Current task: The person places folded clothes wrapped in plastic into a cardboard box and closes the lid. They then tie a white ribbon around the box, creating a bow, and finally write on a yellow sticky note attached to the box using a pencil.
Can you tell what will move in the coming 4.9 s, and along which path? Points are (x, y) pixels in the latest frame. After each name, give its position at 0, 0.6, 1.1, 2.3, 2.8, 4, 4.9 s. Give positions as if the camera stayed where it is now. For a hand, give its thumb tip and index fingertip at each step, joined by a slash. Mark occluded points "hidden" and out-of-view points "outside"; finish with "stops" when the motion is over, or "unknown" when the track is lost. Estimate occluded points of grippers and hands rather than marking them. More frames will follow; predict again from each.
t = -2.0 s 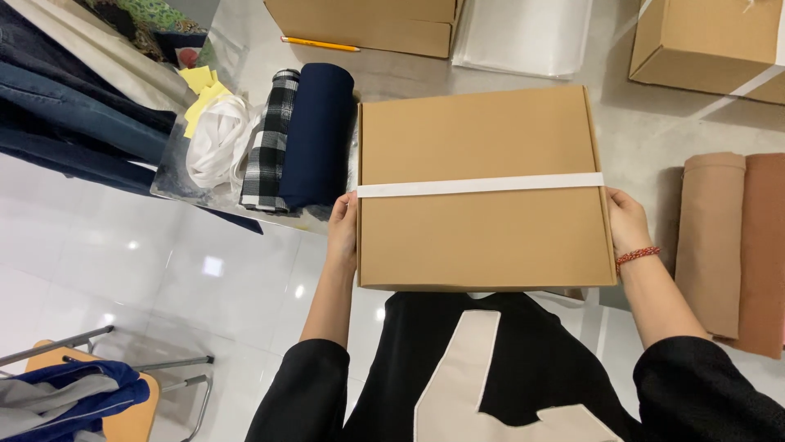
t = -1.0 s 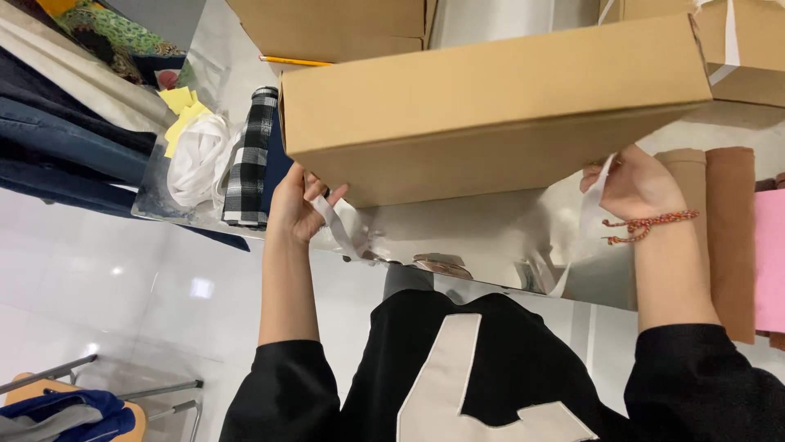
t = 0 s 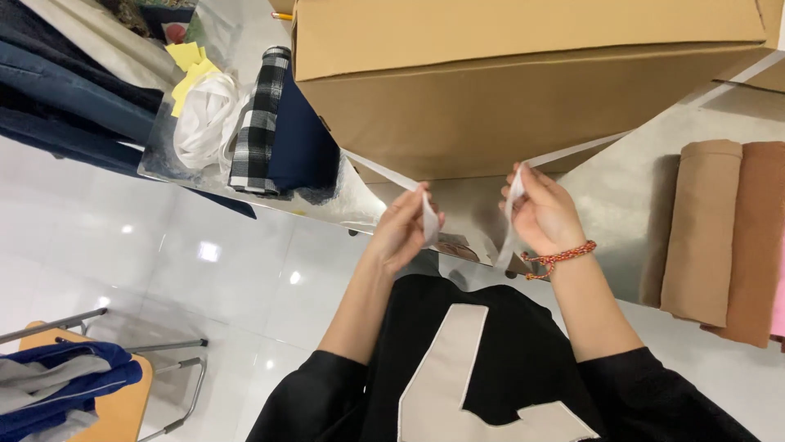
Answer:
white ribbon: (513, 190) (478, 175) (483, 172) (471, 189) (476, 196) (466, 184) (469, 180)
left hand: (421, 193)/(427, 188) (486, 174)/(480, 177) (491, 166)/(486, 171) (465, 190)/(464, 181) (469, 201)/(468, 192) (464, 186)/(460, 188) (473, 185)/(466, 182)
right hand: (524, 166)/(515, 166) (475, 167)/(478, 173) (466, 168)/(470, 165) (483, 197)/(476, 195) (496, 204)/(482, 201) (469, 186)/(473, 196) (472, 178)/(478, 190)

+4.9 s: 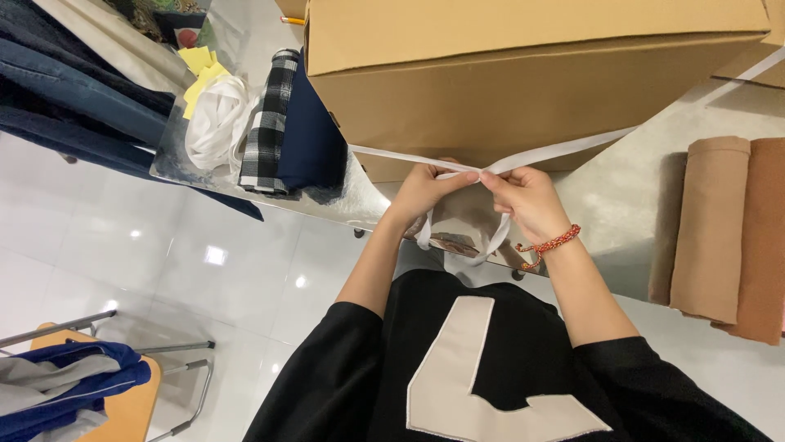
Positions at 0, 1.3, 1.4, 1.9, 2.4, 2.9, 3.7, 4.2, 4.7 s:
white ribbon: (481, 173) (487, 168) (484, 168) (492, 159) (494, 155) (495, 154) (499, 144) (488, 137) (490, 140)
left hand: (486, 177)/(479, 175) (468, 181)/(463, 181) (466, 188)/(463, 193) outside outside (506, 169)/(479, 157) outside/(493, 16) outside outside
right hand: (484, 172)/(490, 184) (493, 162)/(500, 164) (494, 163)/(501, 169) (495, 155)/(526, 178) (496, 155)/(500, 167) (494, 159)/(499, 159) (502, 156)/(494, 161) (475, 157)/(466, 170) (475, 158)/(466, 171)

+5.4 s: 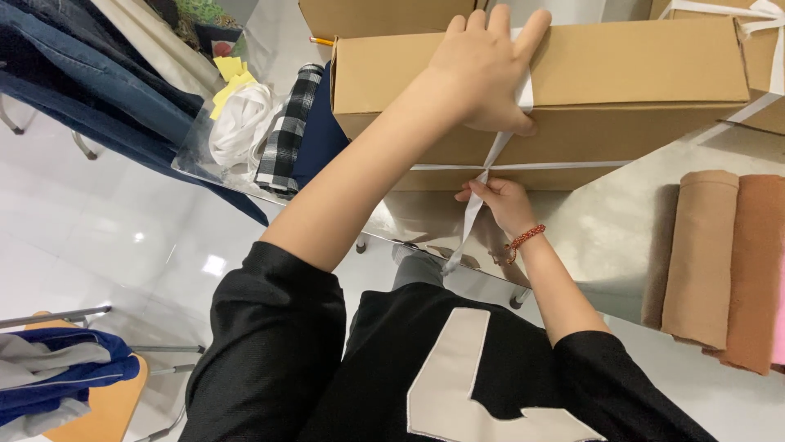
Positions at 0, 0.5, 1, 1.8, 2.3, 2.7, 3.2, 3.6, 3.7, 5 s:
brown cardboard box: (530, 106) (522, 107) (520, 84) (480, 163) (512, 166) (507, 155) stops
white ribbon: (486, 168) (481, 168) (450, 165) (486, 103) (507, 138) (510, 152) stops
left hand: (535, 138)/(538, 23) (526, 127)/(527, 25) (446, 103)/outside (434, 197)/(469, 129) (478, 229)/(519, 212) (501, 240)/(507, 220) (493, 189)/(494, 152) (495, 163)/(482, 139) (496, 164)/(483, 144) (490, 171)/(486, 161)
right hand: (471, 182)/(461, 194) (466, 200)/(458, 206) (486, 188)/(478, 195) outside (546, 80)/(528, 79) (514, 210)/(497, 205) (506, 241)/(494, 246) (524, 163)/(515, 151) (513, 140)/(503, 135) (524, 76)/(519, 66)

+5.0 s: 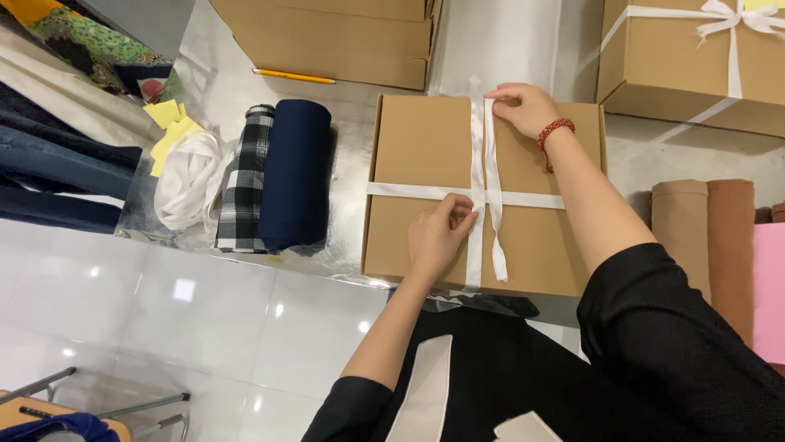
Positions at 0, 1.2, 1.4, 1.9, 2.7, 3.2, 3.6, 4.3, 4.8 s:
left hand: (473, 219)/(467, 210) (471, 219)/(475, 187) (468, 221)/(477, 195) (467, 217)/(469, 197) (468, 213)/(469, 196) (468, 216)/(469, 204) (469, 220)/(470, 208) (469, 223)/(472, 203) (472, 223)/(476, 214)
right hand: (494, 108)/(487, 96) (483, 233)/(471, 225) (502, 221)/(485, 209) (508, 100)/(496, 83) (494, 99)/(486, 96) (508, 95)/(494, 92) (511, 91)/(499, 89) (502, 221)/(496, 210) (477, 257)/(487, 233)

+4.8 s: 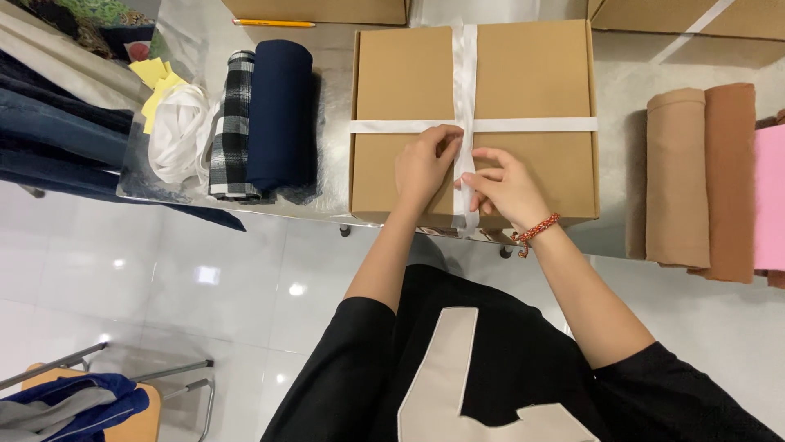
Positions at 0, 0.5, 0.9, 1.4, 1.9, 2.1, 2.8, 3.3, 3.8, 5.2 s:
left hand: (458, 143)/(462, 134) (452, 142)/(455, 135) (447, 142)/(450, 141) (453, 143)/(451, 141) (449, 143)/(451, 140) (452, 143)/(453, 139) (455, 144)/(455, 140) (457, 143)/(457, 139) (448, 140)/(453, 135) (444, 135)/(445, 129)
right hand: (464, 174)/(475, 154) (479, 205)/(477, 204) (478, 211)/(476, 209) (476, 214)/(473, 212) (477, 214)/(473, 214) (475, 215)/(472, 214) (475, 215)/(472, 215) (482, 207)/(479, 207) (510, 74)/(514, 81) (475, 158)/(474, 150)

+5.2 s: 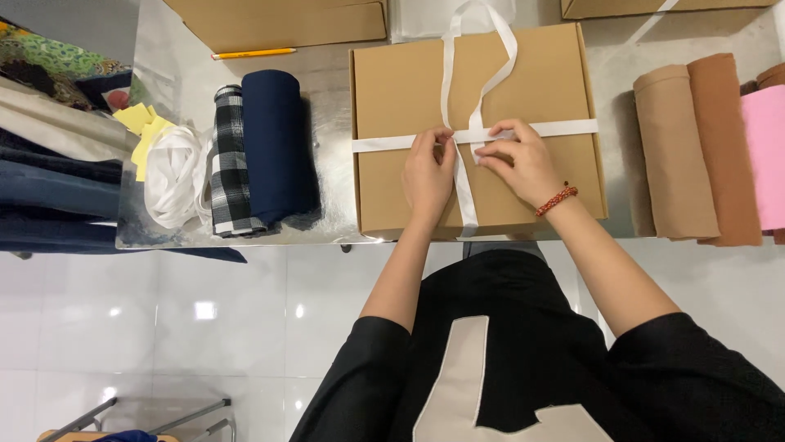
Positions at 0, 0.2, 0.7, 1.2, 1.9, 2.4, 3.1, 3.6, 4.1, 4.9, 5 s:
left hand: (449, 144)/(450, 137) (453, 149)/(454, 138) (494, 202)/(497, 196) (464, 188)/(448, 167) (459, 174)/(450, 168) (466, 169)/(461, 167) (423, 162)/(428, 164) (415, 163)/(421, 156) (444, 128)/(435, 111) (449, 53)/(430, 47) (463, 98)/(446, 106)
right hand: (481, 162)/(480, 153) (483, 154)/(487, 152) (521, 191)/(498, 180) (490, 237)/(479, 227) (469, 256)/(465, 251) (476, 178)/(472, 164) (456, 130)/(445, 134) (477, 217)/(459, 211) (459, 174)/(449, 170) (440, 54)/(452, 61) (435, 50)/(451, 55)

